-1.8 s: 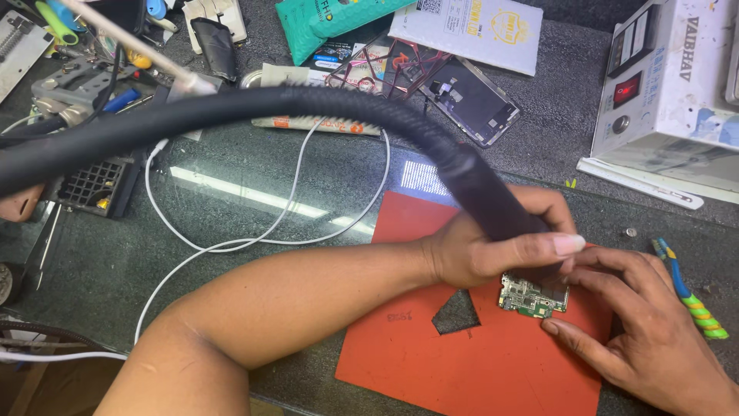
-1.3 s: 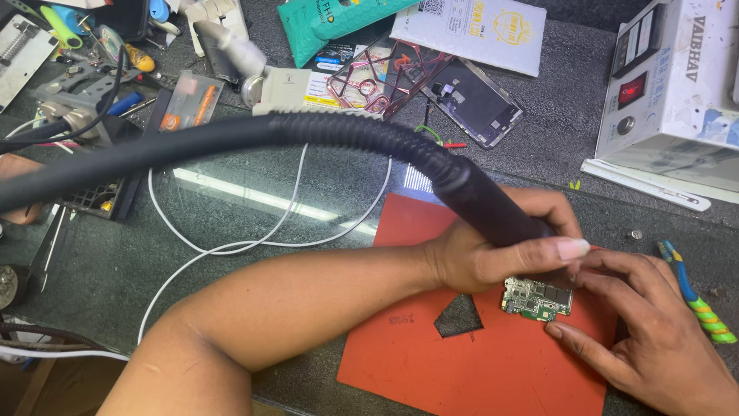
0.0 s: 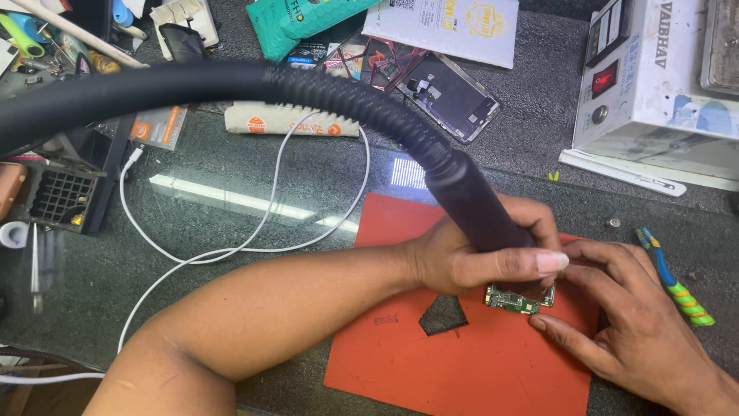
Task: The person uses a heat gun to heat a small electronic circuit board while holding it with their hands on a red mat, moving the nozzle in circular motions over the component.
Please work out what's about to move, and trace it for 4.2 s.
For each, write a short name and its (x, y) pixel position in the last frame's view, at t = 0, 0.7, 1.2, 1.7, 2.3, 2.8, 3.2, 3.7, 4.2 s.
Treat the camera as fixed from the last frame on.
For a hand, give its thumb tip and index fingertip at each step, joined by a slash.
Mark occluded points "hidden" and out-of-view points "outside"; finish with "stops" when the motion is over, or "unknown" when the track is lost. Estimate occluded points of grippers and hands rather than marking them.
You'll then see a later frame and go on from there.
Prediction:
black heat gun with hose: (476, 208) (465, 207) (463, 209) (474, 208) (466, 211) (474, 210) (465, 214) (458, 214) (455, 209)
right hand: (543, 326)/(555, 264) (541, 325)/(553, 268) (542, 326)/(552, 265) (540, 324)/(554, 266) (544, 325)/(555, 268) (539, 326)/(551, 268) (545, 321)/(558, 267) (540, 321)/(560, 262) (558, 312)/(560, 267)

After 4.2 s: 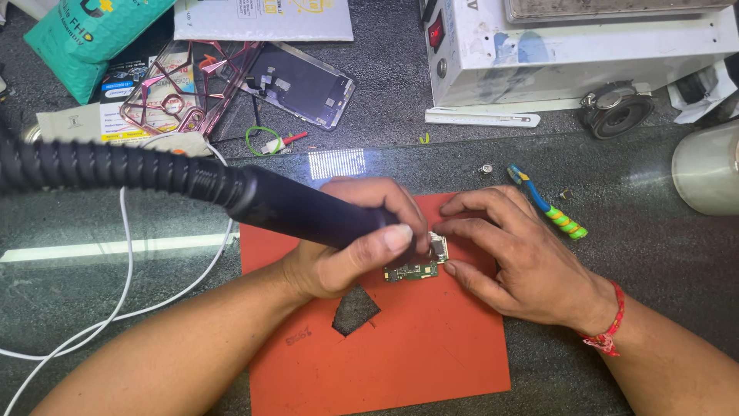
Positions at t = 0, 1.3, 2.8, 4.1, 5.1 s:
black heat gun with hose: (306, 211) (302, 225) (302, 231) (316, 243) (316, 246)
left hand: (401, 235)/(411, 242) (399, 227)/(413, 221) (401, 246)/(408, 244) (405, 263)/(412, 250) (408, 257)/(414, 240)

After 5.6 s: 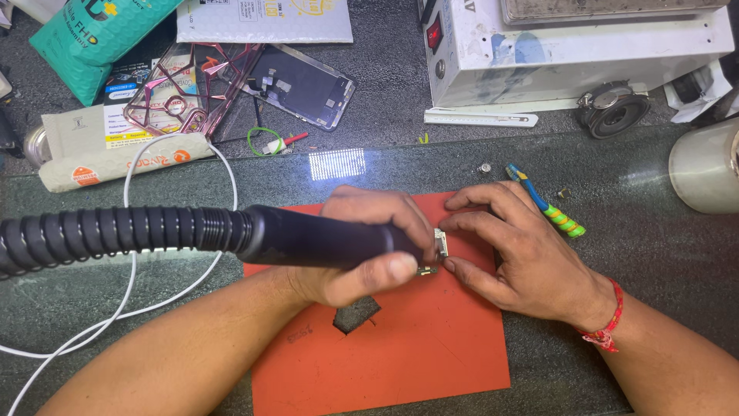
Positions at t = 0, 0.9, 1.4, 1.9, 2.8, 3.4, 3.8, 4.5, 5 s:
black heat gun with hose: (323, 240) (315, 235) (316, 239) (320, 237) (312, 233) (307, 231) (313, 237) stops
small green circuit board: (431, 257) (418, 263) (421, 261) (423, 262) (416, 260) (420, 254) (426, 256) stops
left hand: (410, 267)/(421, 254) (404, 247)/(416, 232) (407, 259)/(419, 247) (408, 263)/(419, 249) (406, 240)/(414, 229) (398, 244)/(408, 236) (401, 256)/(414, 247) (402, 244)/(409, 234) (405, 245)/(410, 231)
right hand: (452, 267)/(445, 225) (450, 271)/(445, 229) (454, 268)/(443, 224) (454, 268)/(444, 224) (452, 268)/(444, 224) (448, 279)/(443, 223) (442, 282)/(442, 227) (447, 282)/(444, 225) (447, 278)/(445, 222)

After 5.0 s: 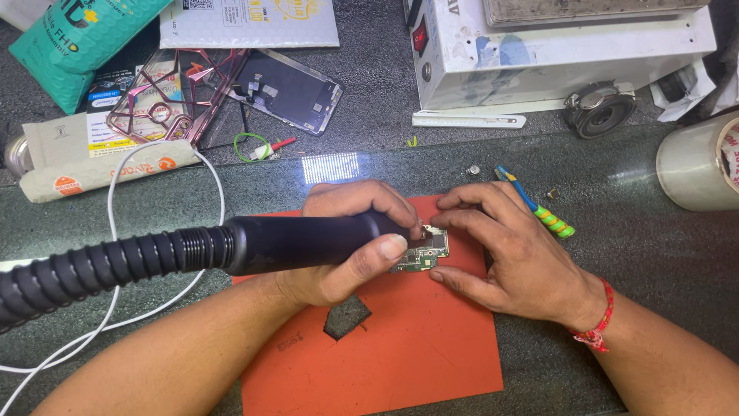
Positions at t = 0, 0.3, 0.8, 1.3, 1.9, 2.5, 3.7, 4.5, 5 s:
black heat gun with hose: (307, 242) (307, 244) (309, 244) (302, 240) (305, 244) (301, 244) (415, 238) (364, 208) (357, 190)
small green circuit board: (420, 252) (422, 252) (422, 253) (418, 251) (420, 250) (420, 251) (416, 337) (390, 294) (393, 283)
left hand: (395, 245)/(402, 231) (394, 260)/(404, 246) (393, 251)/(403, 236) (392, 239)/(402, 225) (395, 247)/(404, 231) (392, 245)/(399, 233) (433, 292)/(471, 257) (351, 235)/(414, 230) (338, 214)/(409, 215)
right hand: (441, 278)/(438, 221) (441, 278)/(437, 221) (439, 278)/(440, 221) (442, 278)/(437, 221) (442, 278)/(441, 222) (442, 277)/(442, 221) (431, 359)/(428, 251) (415, 312)/(413, 257) (415, 311)/(418, 252)

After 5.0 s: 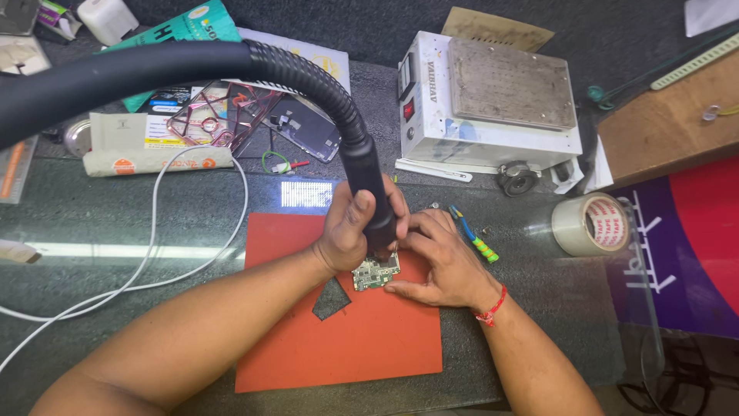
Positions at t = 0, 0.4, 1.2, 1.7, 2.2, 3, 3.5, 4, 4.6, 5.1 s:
black heat gun with hose: (367, 188) (364, 202) (338, 220) (337, 226) (329, 207) (323, 200) (322, 200) (339, 202) (343, 212) (334, 199)
left hand: (360, 198)/(397, 213) (358, 214)/(395, 223) (335, 234)/(381, 236) (330, 246)/(383, 241) (315, 227)/(377, 221) (311, 215)/(373, 221) (312, 216)/(371, 221) (327, 214)/(378, 226) (349, 219)/(382, 230) (343, 208)/(377, 222)
right hand: (390, 294)/(396, 249) (393, 287)/(395, 243) (398, 284)/(398, 245) (405, 284)/(403, 247) stops

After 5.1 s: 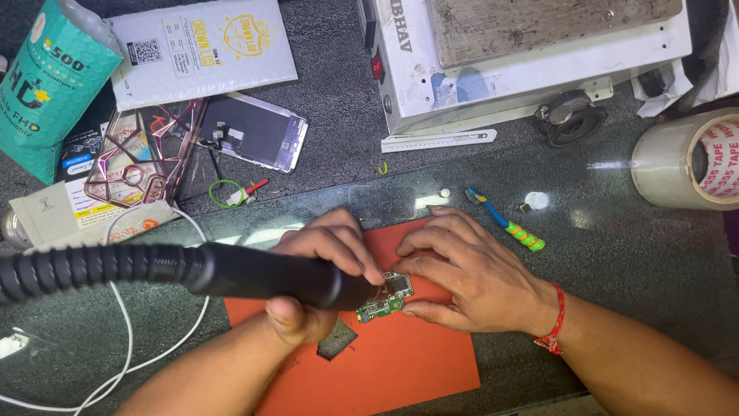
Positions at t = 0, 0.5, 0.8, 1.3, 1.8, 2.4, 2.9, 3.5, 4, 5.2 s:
black heat gun with hose: (275, 276) (265, 268) (282, 270) (284, 279) (289, 281) (287, 283) (302, 268) (369, 325) (345, 368) (270, 315)
small green circuit board: (386, 298) (384, 299) (384, 295) (385, 295) (386, 295) (385, 294) (384, 296) hidden hidden (365, 288)
left hand: (277, 314)/(352, 271) (268, 305)/(348, 265) (283, 307)/(356, 271) (289, 318)/(361, 273) (288, 322)/(360, 280) (293, 321)/(363, 274) (307, 311)/(365, 269) (410, 354)/(404, 306) (403, 406)/(384, 353) (328, 318)/(326, 285)
right hand: (410, 317)/(399, 270) (410, 316)/(400, 271) (407, 305)/(404, 268) (410, 308)/(404, 269) (409, 308)/(405, 271) (409, 307)/(405, 269) (412, 309)/(406, 270) (413, 300)/(409, 247) (403, 328)/(379, 257) (393, 295)/(384, 262)

